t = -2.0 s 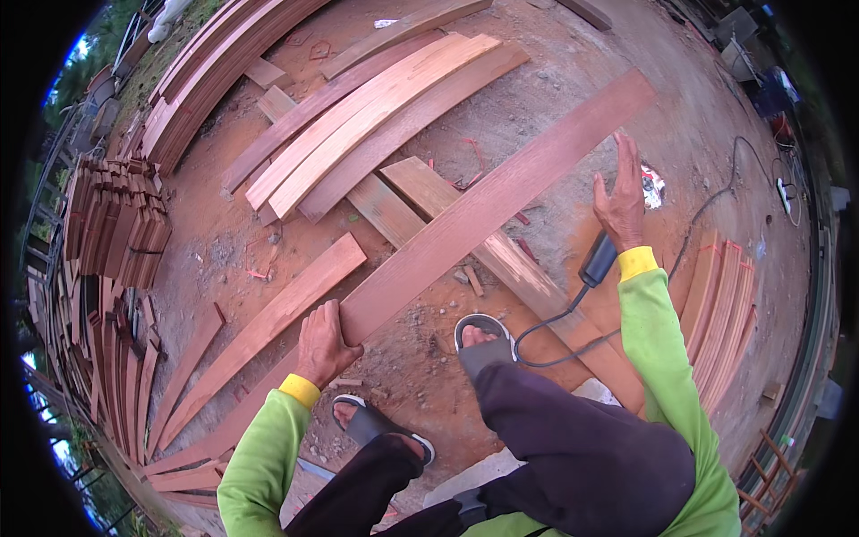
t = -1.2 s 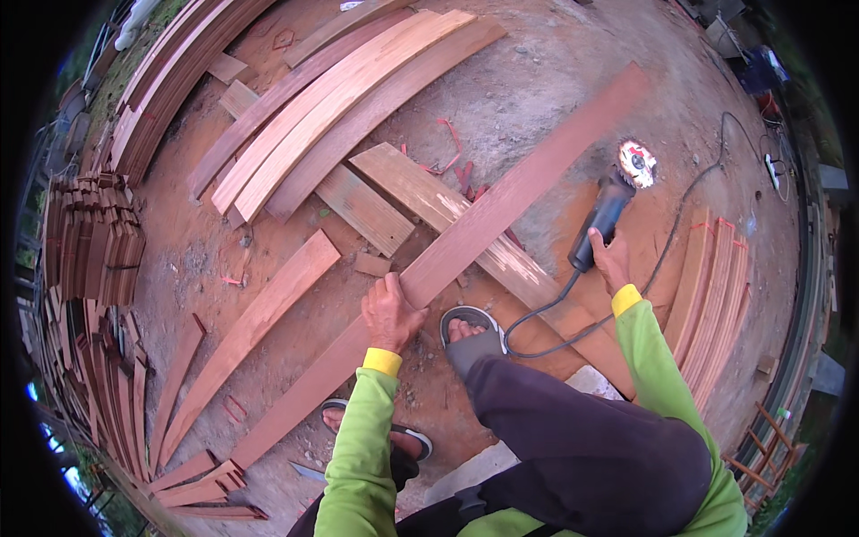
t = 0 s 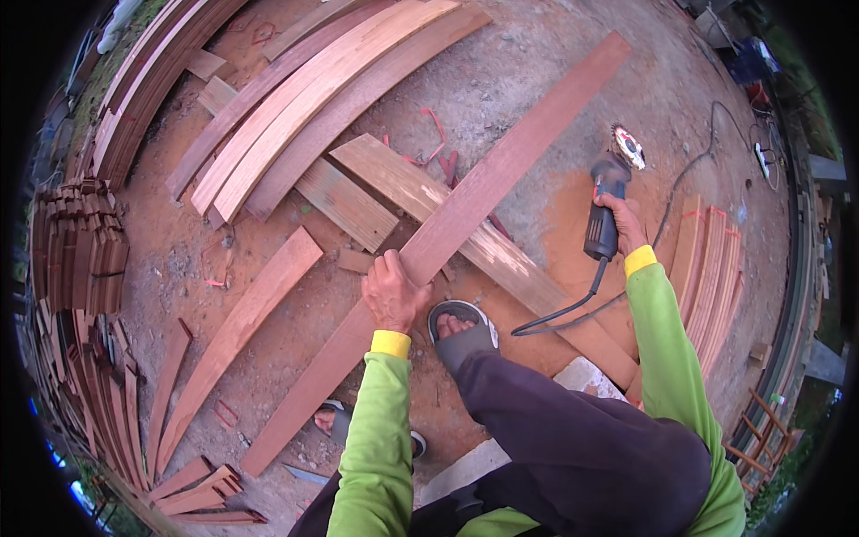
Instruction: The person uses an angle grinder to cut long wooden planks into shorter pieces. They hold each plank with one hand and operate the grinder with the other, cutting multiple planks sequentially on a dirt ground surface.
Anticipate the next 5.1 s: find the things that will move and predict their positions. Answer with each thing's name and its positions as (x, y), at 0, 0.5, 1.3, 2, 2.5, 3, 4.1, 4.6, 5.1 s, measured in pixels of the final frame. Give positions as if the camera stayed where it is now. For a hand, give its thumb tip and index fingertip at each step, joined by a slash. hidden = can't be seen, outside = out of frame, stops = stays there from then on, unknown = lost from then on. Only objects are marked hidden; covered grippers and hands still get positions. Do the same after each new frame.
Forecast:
corded angle grinder: (609, 191) (717, 235) (489, 367) (580, 318) (506, 315) (475, 281) (442, 259) (425, 271) (423, 271)
left hand: (423, 281)/(399, 261) (561, 272)/(533, 243) (586, 312)/(562, 251) (594, 326)/(578, 268) (591, 318)/(560, 261) (427, 293)/(388, 255) (425, 288)/(395, 249) (426, 287)/(397, 253) unknown
right hand: (596, 198)/(596, 201) (566, 251)/(577, 235) (607, 224)/(570, 222) (625, 226)/(586, 230) (565, 242)/(566, 240) (554, 247)/(571, 221) (555, 267)/(573, 233) stops

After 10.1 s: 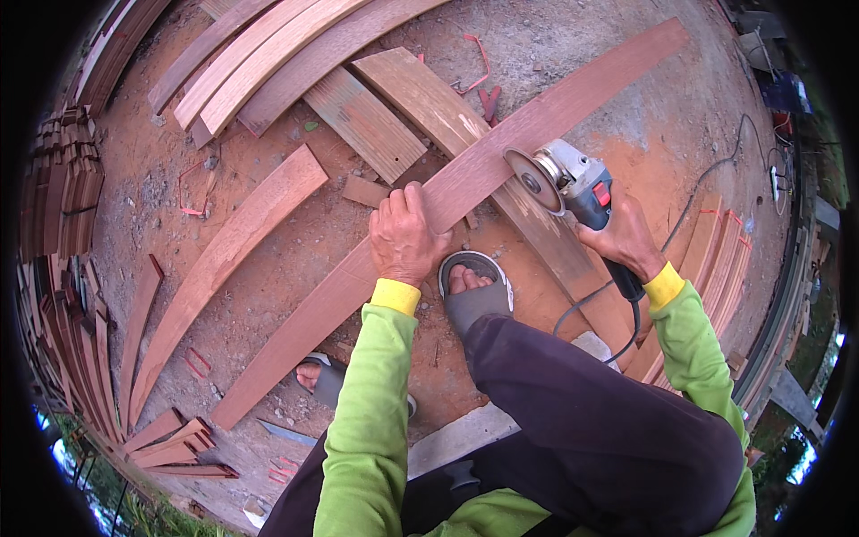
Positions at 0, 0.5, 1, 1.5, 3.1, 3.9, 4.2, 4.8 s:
corded angle grinder: (581, 189) (580, 188) (581, 186) (580, 184) (578, 178) (579, 174) stops
right hand: (583, 223)/(605, 194) (581, 222)/(604, 191) (581, 221)/(604, 191) (580, 220)/(603, 191) (578, 213)/(599, 182) (578, 209)/(598, 180) stops

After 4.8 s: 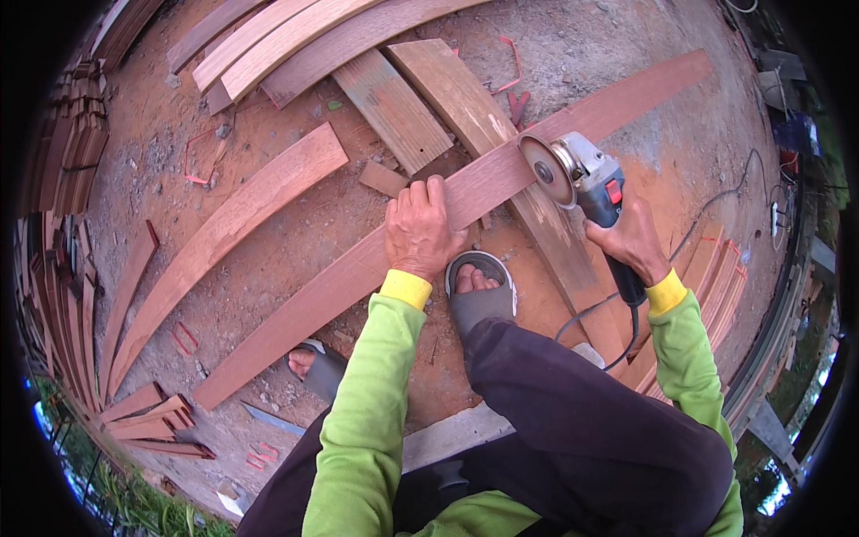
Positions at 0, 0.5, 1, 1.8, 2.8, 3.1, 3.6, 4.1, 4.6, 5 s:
corded angle grinder: (593, 185) (592, 183) (592, 184) (593, 181) (592, 178) (591, 178) (592, 175) (591, 173) (588, 170) (584, 163)
long reddish-brown plank: (450, 203) (449, 203) (448, 203) (445, 205) (440, 206) (439, 207) (438, 206) (362, 264) stops
right hand: (589, 220)/(610, 192) (592, 218)/(605, 188) (589, 218)/(607, 189) (589, 215)/(605, 189) (592, 214)/(607, 182) (592, 214)/(606, 182) (591, 212)/(607, 180) (590, 210)/(608, 179) (588, 206)/(607, 178) (585, 202)/(605, 174)

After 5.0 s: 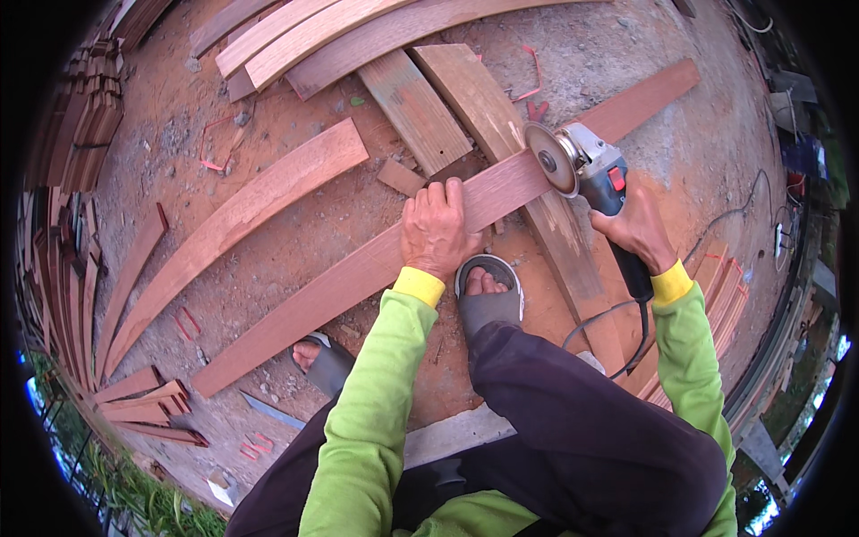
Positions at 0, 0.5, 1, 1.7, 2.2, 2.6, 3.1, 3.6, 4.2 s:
corded angle grinder: (597, 175) (601, 164) (660, 181) (673, 217) (665, 218) stops
long reddish-brown plank: (381, 259) (384, 257) (407, 254) (396, 259) (396, 259) (396, 259) (396, 259) (396, 259) (432, 222)
shorter reddish-brown plank piece: (628, 109) (628, 109) (628, 109) (640, 102) (581, 90) (568, 94) (469, 34) outside outside
left hand: (469, 225)/(455, 186) (468, 226)/(454, 186) (494, 221)/(465, 169) (545, 162)/(536, 111) (543, 155)/(530, 95) (528, 133)/(512, 87) (409, 102)/(381, 46) (381, 159)/(346, 114) (417, 256)/(402, 200)
right hand: (596, 213)/(617, 186) (595, 199)/(616, 175) (643, 197)/(660, 187) (661, 216)/(665, 214) (654, 218)/(657, 220) (658, 218)/(661, 218) (651, 220)/(655, 220) (649, 220)/(654, 215) (651, 218)/(657, 213)

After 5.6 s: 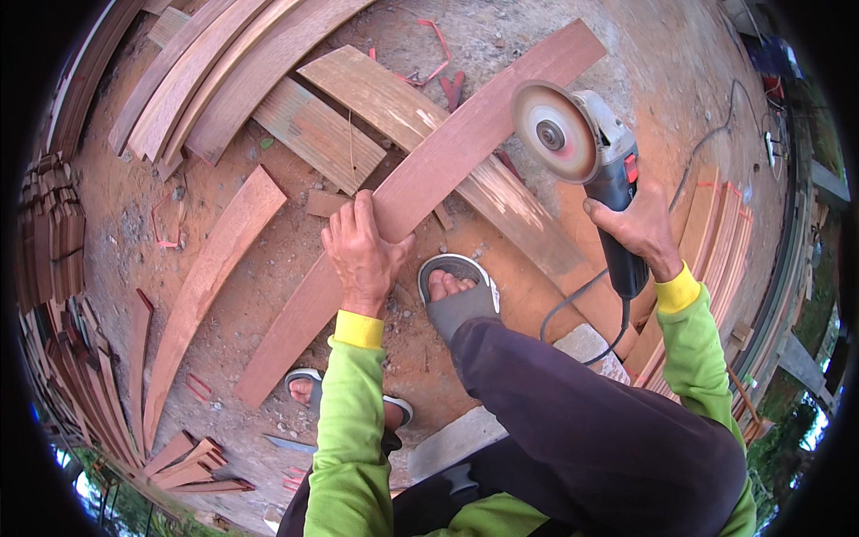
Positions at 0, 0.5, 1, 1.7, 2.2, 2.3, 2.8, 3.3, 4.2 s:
corded angle grinder: (603, 169) (592, 176) (581, 179) (574, 182) stops
left hand: (403, 238)/(367, 189) (406, 243)/(368, 193) (421, 231)/(373, 191) (421, 228)/(376, 190) unknown
right hand: (593, 201)/(611, 167) (584, 213)/(601, 171) (577, 217)/(597, 180) stops

